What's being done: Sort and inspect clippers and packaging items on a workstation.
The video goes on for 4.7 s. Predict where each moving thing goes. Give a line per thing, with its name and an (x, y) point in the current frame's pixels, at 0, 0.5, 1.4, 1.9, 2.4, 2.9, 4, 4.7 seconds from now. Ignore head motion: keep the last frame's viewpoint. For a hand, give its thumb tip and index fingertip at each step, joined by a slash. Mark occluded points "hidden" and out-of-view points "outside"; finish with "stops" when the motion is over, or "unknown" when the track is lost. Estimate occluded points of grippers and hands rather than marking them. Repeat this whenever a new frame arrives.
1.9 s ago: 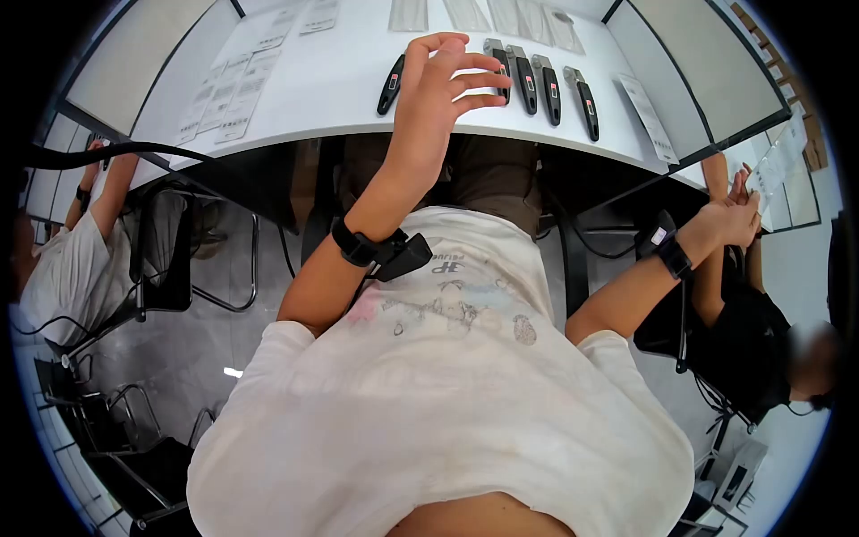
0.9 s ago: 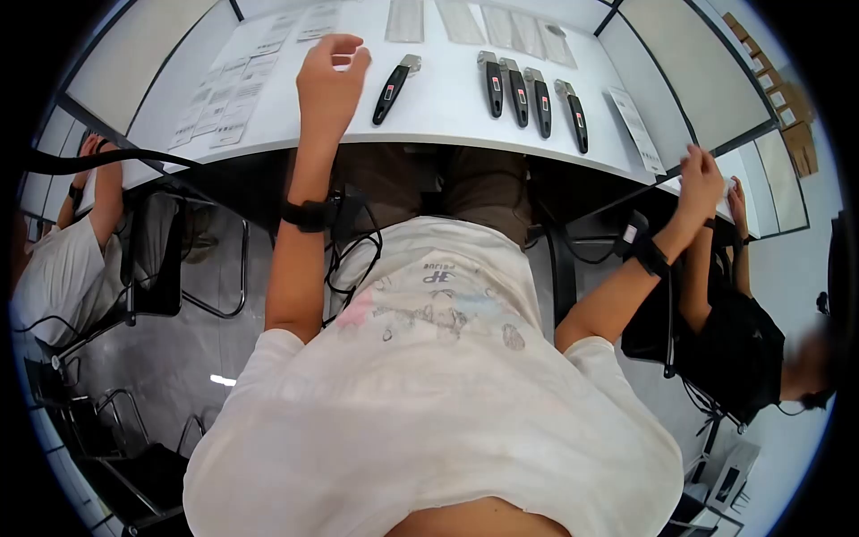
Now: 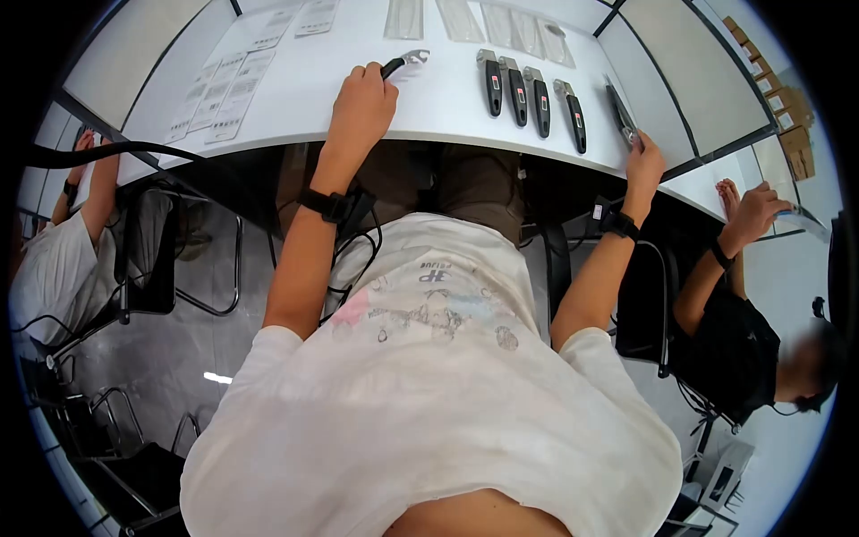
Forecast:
packaged can opener with white card: (621, 114) (450, 45) (424, 52) (433, 63) (426, 58) (426, 71) (765, 171) (720, 179)
black-handled can opener: (391, 68) (378, 95) (378, 95) (378, 95) (378, 95) (378, 95) (378, 95) (387, 79)
left hand: (388, 79)/(377, 75) (444, 41)/(485, 48) (338, 28)/(360, 20) (337, 30)/(362, 28) (367, 27)/(394, 28) (406, 39)/(455, 47) (523, 120)/(519, 90) (383, 84)/(361, 72)
right hand: (637, 133)/(639, 127) (530, 87)/(508, 59) (575, 91)/(581, 68) (597, 96)/(602, 71) (549, 90)/(554, 67) (500, 77)/(490, 57) (752, 194)/(745, 189) (735, 183)/(737, 186)

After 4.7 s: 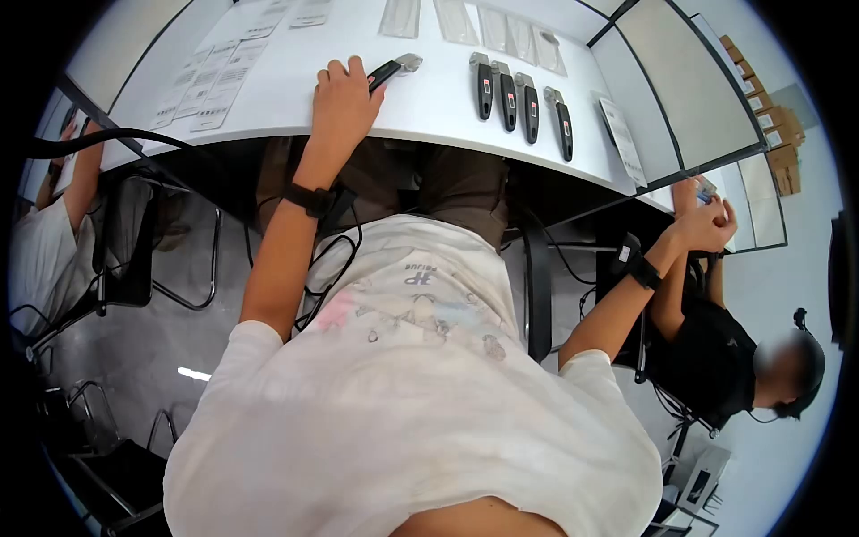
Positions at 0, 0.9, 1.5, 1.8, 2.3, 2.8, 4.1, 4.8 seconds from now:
black-handled can opener: (381, 75) (539, 114) (439, 86) (370, 109) hidden hidden (375, 108) (370, 112)
clear plastic blister shell: (400, 17) (407, 69) (413, 107) (390, 107) hidden hidden (371, 114) (371, 115)
white printed backing card: (213, 109) (213, 109) (213, 109) (213, 109) (235, 115) (257, 121) (533, 65) (534, 71)
left hand: (376, 80)/(355, 66) (404, 12)/(389, 5) (408, 77)/(432, 99) (407, 81)/(405, 107) (171, 70)/(173, 78) (191, 60)/(208, 60) (368, 113)/(392, 95) (365, 118)/(390, 94)
right hand: (719, 198)/(722, 200) (570, 104)/(565, 105) (492, 68)/(487, 61) (424, 64)/(431, 50) (271, 98)/(266, 81) (277, 131)/(263, 124) (609, 78)/(608, 72) (601, 85)/(606, 66)

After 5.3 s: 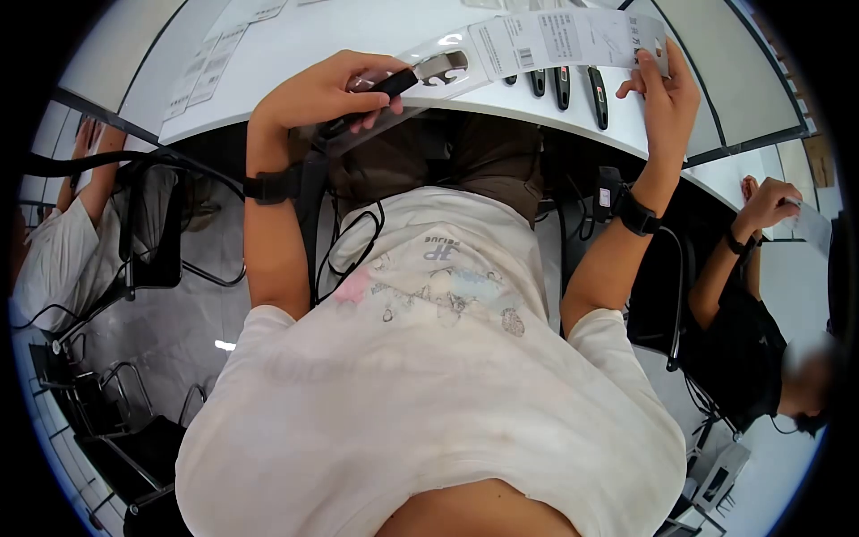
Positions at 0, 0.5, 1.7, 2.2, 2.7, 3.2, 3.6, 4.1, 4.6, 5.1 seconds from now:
black-handled can opener: (389, 89) (388, 98) (397, 97) (397, 97) (399, 85) (406, 98) (389, 143) hidden hidden hidden
clear plastic blister shell: (400, 91) (399, 100) (405, 102) (404, 99) (408, 87) (420, 99) (443, 111) (463, 123) (503, 62) (514, 59)
white printed backing card: (566, 40) (564, 50) (575, 47) (574, 45) (579, 44) (552, 54) (471, 96) (468, 121) (509, 61) (521, 58)
left hand: (387, 93)/(413, 70) (383, 103)/(412, 79) (391, 103)/(427, 78) (394, 103)/(427, 79) (397, 91)/(426, 70) (411, 102)/(444, 77) (462, 100)/(466, 64) (481, 122)/(489, 94) (424, 60)/(422, 46) (430, 53)/(417, 46)
right hand: (640, 51)/(644, 31) (637, 51)/(636, 34) (643, 54)/(645, 35) (644, 55)/(644, 40) (648, 61)/(643, 46) (625, 56)/(619, 37) (548, 47)/(530, 39) (536, 82)/(521, 80) (595, 66)/(578, 57) (618, 71)/(593, 61)

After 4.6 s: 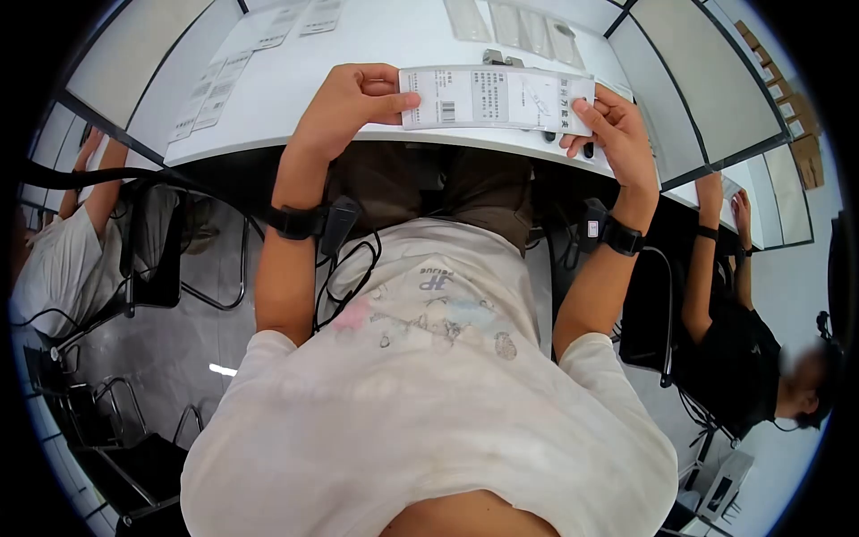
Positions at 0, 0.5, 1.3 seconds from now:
clear plastic blister shell: (491, 98) (501, 95) (786, 145)
white printed backing card: (497, 98) (507, 95) (786, 145)
left hand: (418, 98)/(417, 83) (424, 91)/(411, 83) (436, 70)/(454, 72)
right hand: (578, 98)/(562, 89) (599, 101)/(576, 92) (766, 181)/(761, 179)

